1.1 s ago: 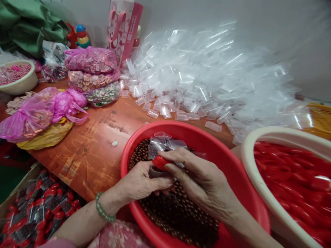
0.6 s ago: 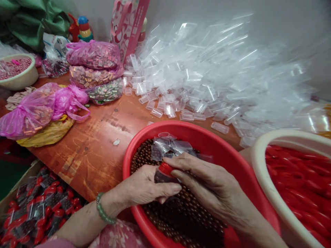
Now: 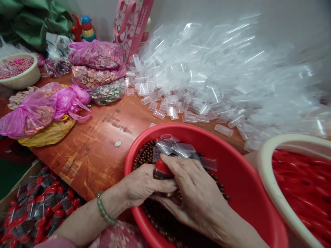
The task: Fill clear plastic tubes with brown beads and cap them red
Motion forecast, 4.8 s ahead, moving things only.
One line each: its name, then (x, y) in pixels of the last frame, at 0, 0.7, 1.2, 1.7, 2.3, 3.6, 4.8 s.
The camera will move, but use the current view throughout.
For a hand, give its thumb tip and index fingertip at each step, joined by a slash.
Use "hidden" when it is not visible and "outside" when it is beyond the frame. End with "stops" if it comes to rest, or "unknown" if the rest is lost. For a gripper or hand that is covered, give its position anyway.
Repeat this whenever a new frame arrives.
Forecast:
bead-filled clear tube with red cap: (162, 171) (171, 182) (72, 177) hidden hidden hidden hidden
open clear tube with brown beads: hidden hidden (178, 205) (174, 203) (180, 202) (172, 186) (166, 173)
right hand: (156, 189)/(159, 159) (163, 192)/(162, 173) (194, 208)/(184, 194) (185, 201)/(176, 199) (192, 208)/(183, 202) (189, 210)/(180, 208) (188, 185)/(179, 179)

